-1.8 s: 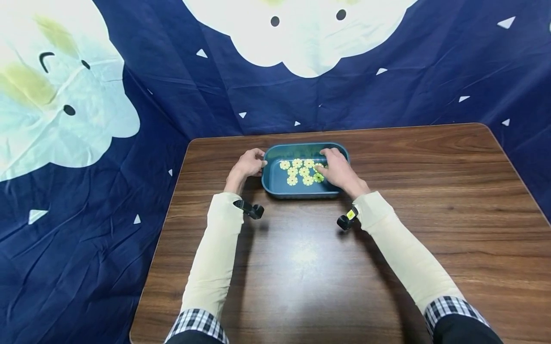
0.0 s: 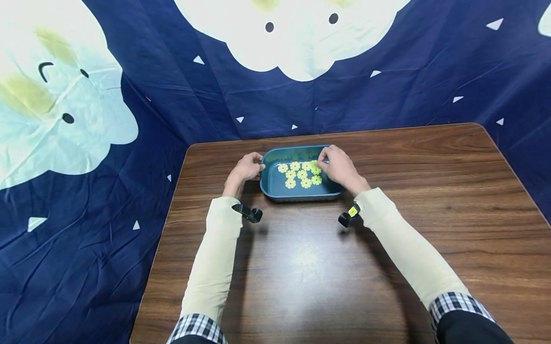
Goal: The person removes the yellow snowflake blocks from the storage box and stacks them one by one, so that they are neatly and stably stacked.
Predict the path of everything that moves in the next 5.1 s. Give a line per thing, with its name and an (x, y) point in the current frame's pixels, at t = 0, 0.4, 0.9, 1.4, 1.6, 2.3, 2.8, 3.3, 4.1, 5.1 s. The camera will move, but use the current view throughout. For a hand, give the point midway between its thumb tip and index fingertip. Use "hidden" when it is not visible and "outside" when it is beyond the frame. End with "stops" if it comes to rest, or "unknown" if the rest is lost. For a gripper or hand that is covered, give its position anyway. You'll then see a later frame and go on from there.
yellow snowflake block: (315, 165) (321, 153) (340, 145) (355, 149) (357, 152) (360, 159) (360, 161) (360, 160) hidden (361, 161)
right hand: (312, 164) (319, 152) (339, 143) (354, 149) (356, 151) (360, 158) (362, 161) (360, 155) (334, 140) (307, 156)

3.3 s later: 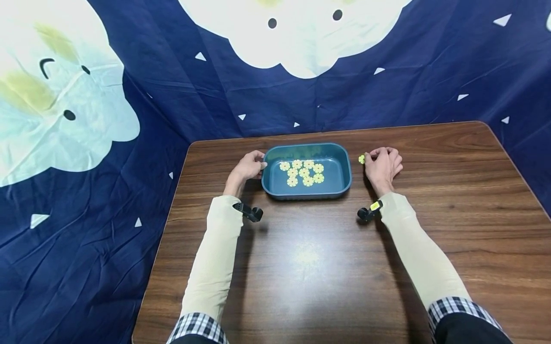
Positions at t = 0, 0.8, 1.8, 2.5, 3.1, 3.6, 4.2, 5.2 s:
yellow snowflake block: (319, 178) (319, 178) (319, 178) (319, 178) (317, 175) (316, 176) (316, 177) (311, 164)
right hand: (363, 154) (336, 138) (309, 155) (309, 177) (310, 178) (311, 176) (312, 178) (307, 162)

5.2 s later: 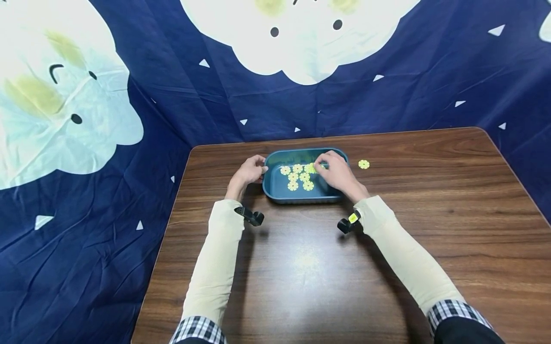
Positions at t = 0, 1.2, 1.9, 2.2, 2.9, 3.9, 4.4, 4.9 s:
yellow snowflake block: (312, 168) (343, 147) (363, 152) (364, 156) (363, 162) stops
right hand: (308, 166) (342, 144) (363, 149) (364, 154) (364, 161) stops

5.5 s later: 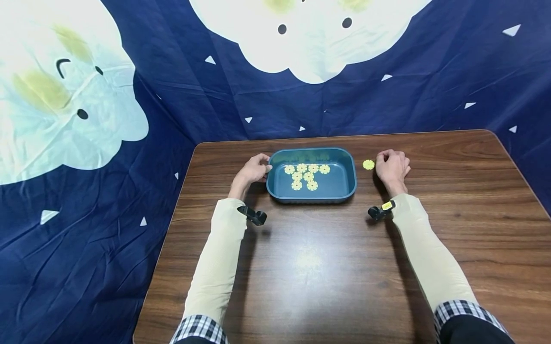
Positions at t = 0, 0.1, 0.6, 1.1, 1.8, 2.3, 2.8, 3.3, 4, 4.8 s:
right hand: (376, 155) (376, 153) (365, 143) (344, 140) (322, 151) (315, 163) (315, 169) (318, 175) (317, 175) (319, 156)

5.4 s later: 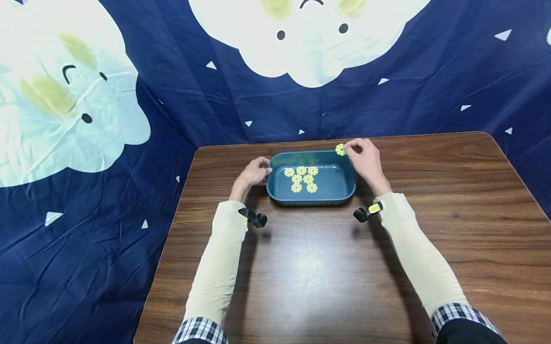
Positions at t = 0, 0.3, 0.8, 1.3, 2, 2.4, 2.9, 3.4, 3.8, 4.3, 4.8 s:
yellow snowflake block: (341, 149) (353, 148) (365, 154) (370, 159) (368, 165) stops
right hand: (339, 146) (352, 145) (364, 151) (371, 157) (369, 162) (369, 163) (368, 164) (368, 164) (373, 159) (372, 149) (352, 143)

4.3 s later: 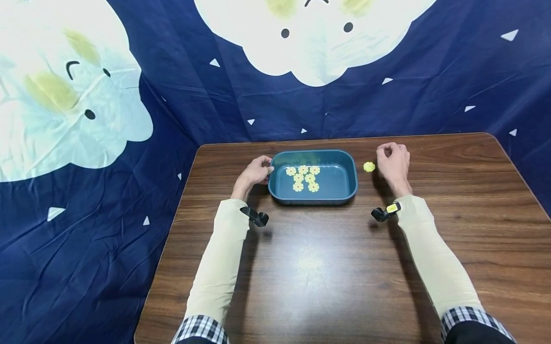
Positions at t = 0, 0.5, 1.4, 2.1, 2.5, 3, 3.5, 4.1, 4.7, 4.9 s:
yellow snowflake block: (313, 186) (313, 186) (313, 186) (313, 186) (313, 186) (313, 186) (314, 187) (312, 187) (311, 178) (313, 173)
right hand: (375, 149) (355, 143) (323, 157) (312, 170) (309, 180) (307, 186) (309, 188) (307, 187) (308, 175) (311, 170)

